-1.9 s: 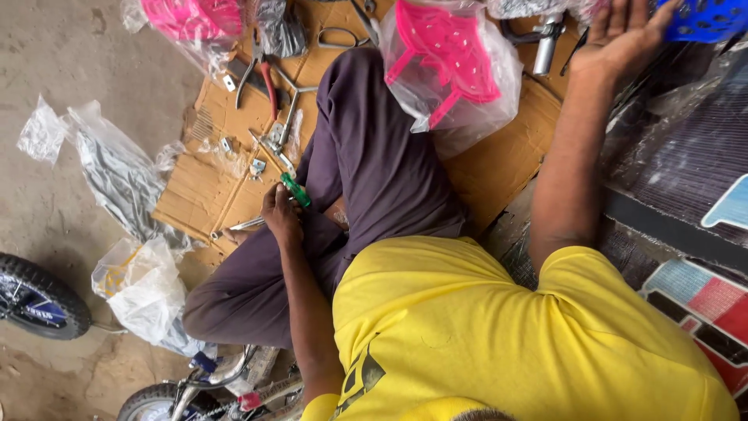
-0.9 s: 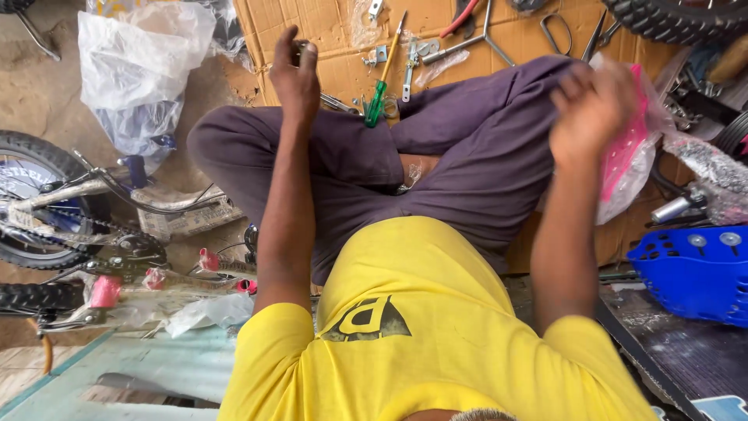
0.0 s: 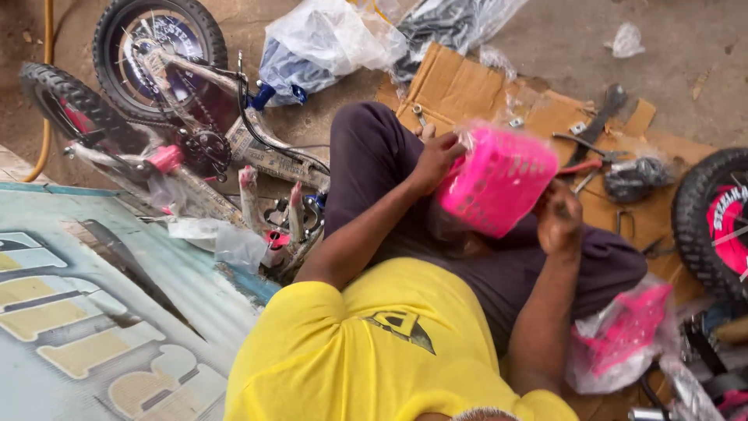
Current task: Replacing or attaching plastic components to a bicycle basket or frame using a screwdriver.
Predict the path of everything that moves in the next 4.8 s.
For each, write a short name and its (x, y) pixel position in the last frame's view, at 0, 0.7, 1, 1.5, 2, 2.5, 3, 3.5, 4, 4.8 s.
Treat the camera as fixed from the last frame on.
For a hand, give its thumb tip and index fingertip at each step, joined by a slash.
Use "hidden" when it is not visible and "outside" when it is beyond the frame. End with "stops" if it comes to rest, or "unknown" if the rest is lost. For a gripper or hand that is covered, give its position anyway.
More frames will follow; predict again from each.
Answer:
pink plastic basket: (497, 181) (492, 210) (489, 211) (487, 214) (490, 213) (498, 219) (686, 226) (567, 147) (557, 126) (497, 112)
clear plastic bag: (493, 178) (490, 196) (492, 201) (481, 205) (486, 201) (483, 183) (328, 122) (309, 181) (365, 248) (323, 275)
left hand: (466, 145)/(467, 152) (454, 163)/(459, 166) (480, 206)/(458, 160) (468, 198)/(463, 171) (451, 165)/(452, 179) (412, 139)/(419, 149) (243, 103)/(241, 109) (296, 208)/(296, 193) (324, 282)/(326, 282) (317, 290)/(320, 292)
right hand: (559, 199)/(542, 176) (550, 192)/(530, 181) (530, 212)/(519, 195) (593, 234)/(587, 234) (532, 223)/(534, 213) (551, 235)/(547, 208) (739, 253)/(742, 244) (593, 157)/(595, 150) (585, 151)/(600, 132) (519, 122)/(525, 112)

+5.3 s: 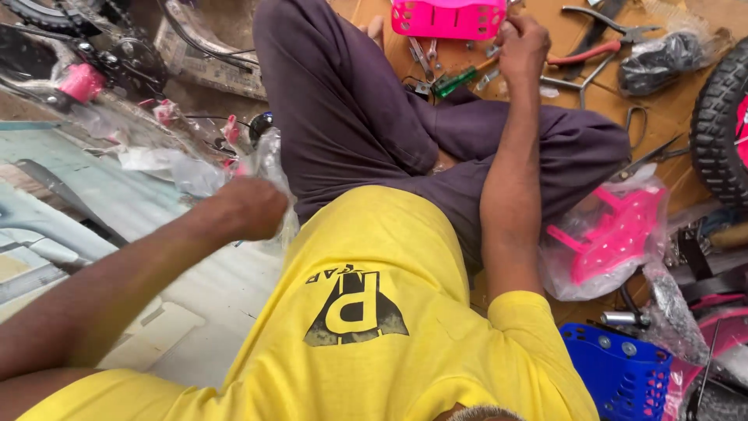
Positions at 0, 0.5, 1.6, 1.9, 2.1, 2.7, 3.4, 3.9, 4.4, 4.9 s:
small metal bolt: hidden hidden (451, 82) (447, 93) (447, 91) (446, 94) (443, 77) (441, 91) (440, 104) (438, 99)
left hand: (270, 214)/(268, 215) (433, 117)/(437, 107) (441, 89)/(443, 82) (441, 98)/(444, 91) (442, 97)/(444, 94) (441, 97)/(446, 93) (439, 80)/(440, 76) (445, 122)/(451, 117) (440, 105)/(440, 100) (442, 99)/(442, 92)
right hand: (506, 18)/(501, 22) (471, 48)/(475, 48) (460, 78)/(452, 72) (457, 87)/(447, 79) (455, 90)/(444, 82) (457, 91)/(441, 83) (543, 62)/(549, 53) (520, 71)/(527, 62) (448, 93)/(442, 88) (468, 70)/(477, 60)

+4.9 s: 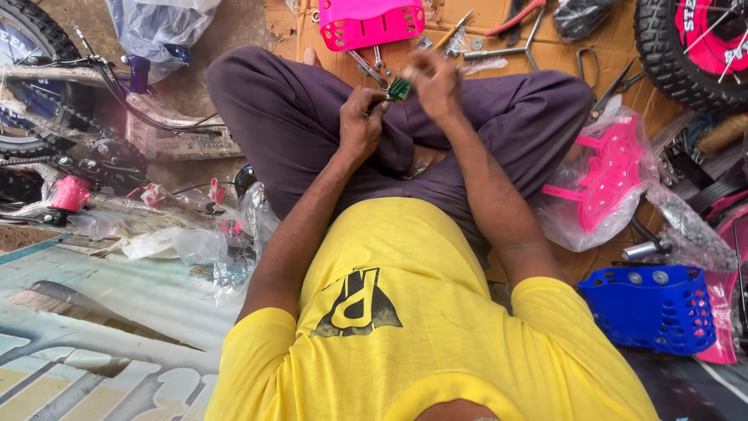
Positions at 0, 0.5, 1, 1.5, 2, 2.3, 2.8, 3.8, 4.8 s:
pink plastic basket: (370, 21) (359, 40) (330, 75) (328, 75) (370, 45) (343, 36) (354, 45) (391, 62) (366, 59)
metal mounting bracket: hidden hidden hidden hidden hidden hidden hidden (390, 209) (365, 65)
small metal bolt: (385, 105) (379, 90) hidden hidden hidden hidden hidden hidden hidden
left hand: (388, 104)/(386, 98) (375, 103)/(374, 97) (358, 103)/(348, 89) (364, 105)/(360, 100) (354, 59)/(350, 61) (310, 10)/(318, 22) (300, 6)/(301, 35) (369, 26)/(373, 28) (363, 38)/(368, 26)
right hand: (408, 69)/(414, 57) (408, 22)/(414, 16) (382, 82)/(390, 55) (382, 76)/(388, 55) (469, 29)/(459, 35) (458, 43)/(460, 34) (395, 86)/(393, 75) (385, 219)/(391, 191) (374, 53)/(375, 49)

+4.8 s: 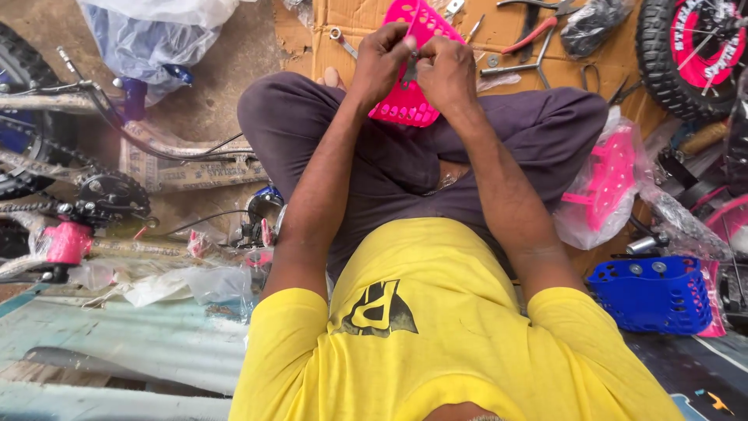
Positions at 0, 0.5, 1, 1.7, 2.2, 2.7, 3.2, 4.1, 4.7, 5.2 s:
pink plastic basket: (416, 64) (437, 96) (465, 153) (478, 154) (480, 154) (482, 154) (485, 151) (479, 159) stops
metal mounting bracket: (410, 70) (438, 101) (470, 145) (477, 150) (480, 152) (480, 152) (477, 148) (481, 156) stops
left hand: (409, 43)/(411, 32) (432, 87)/(441, 61) (458, 135)/(466, 110) (465, 144)/(469, 108) (467, 144)/(471, 111) (469, 145)/(476, 111) (465, 140)/(469, 108) (468, 149)/(475, 118) stops
right hand: (423, 58)/(423, 54) (498, 152)/(491, 144) (477, 123)/(477, 115) (488, 140)/(489, 136) (486, 144)/(491, 137) (486, 141)/(490, 133) (489, 139)/(493, 130) (491, 149)/(492, 139) stops

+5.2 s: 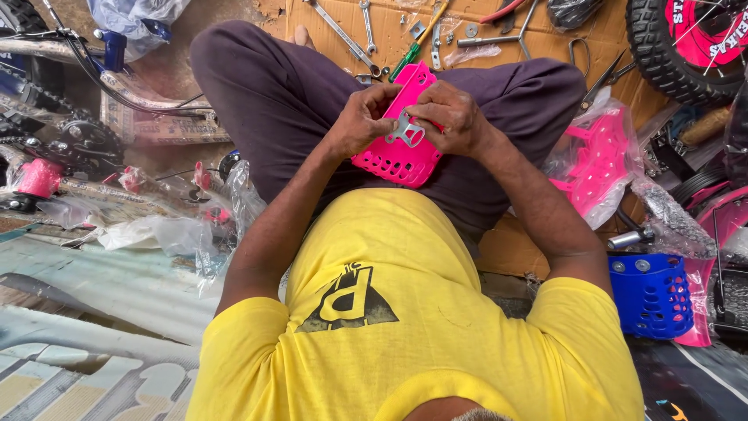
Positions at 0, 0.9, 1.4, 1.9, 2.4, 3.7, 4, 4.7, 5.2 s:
pink plastic basket: (400, 131) (402, 128) (403, 129) (404, 128) (405, 130) (411, 122) (361, 35) outside outside
metal mounting bracket: (406, 131) (404, 129) (407, 128) (407, 127) (409, 128) (413, 127) (337, 21) outside outside
left hand: (398, 124)/(405, 91) (394, 123)/(402, 89) (394, 122)/(399, 84) (394, 122)/(399, 84) (394, 121)/(400, 83) (397, 130)/(399, 124) (340, 49)/(335, 33) (383, 61)/(372, 30) (377, 66)/(377, 57)
right hand: (413, 121)/(409, 110) (426, 114)/(417, 110) (428, 113)/(412, 108) (427, 113)/(415, 109) (422, 113)/(412, 107) (409, 97)/(420, 94) unknown

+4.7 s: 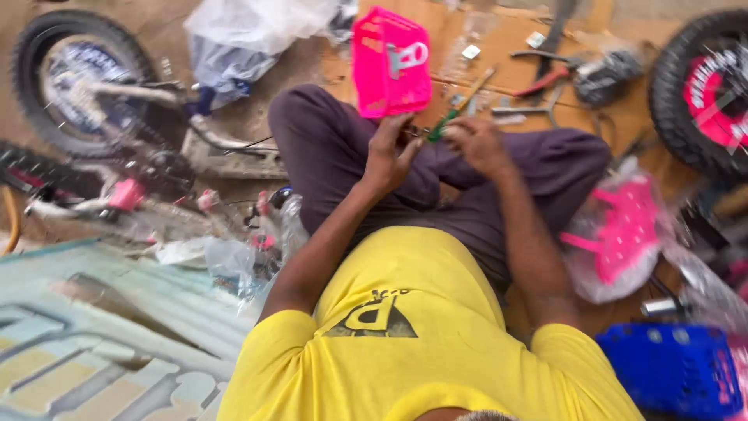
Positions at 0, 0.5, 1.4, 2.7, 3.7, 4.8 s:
left hand: (411, 136)/(404, 113) (406, 140)/(407, 133) (417, 147)/(419, 141) (418, 148)/(420, 143) (412, 146)/(413, 140) (423, 145)/(423, 140)
right hand: (446, 131)/(443, 129) (411, 132)/(404, 124) (440, 134)/(418, 133) (438, 136)/(421, 134) (450, 121)/(434, 126) (427, 135)/(424, 134)

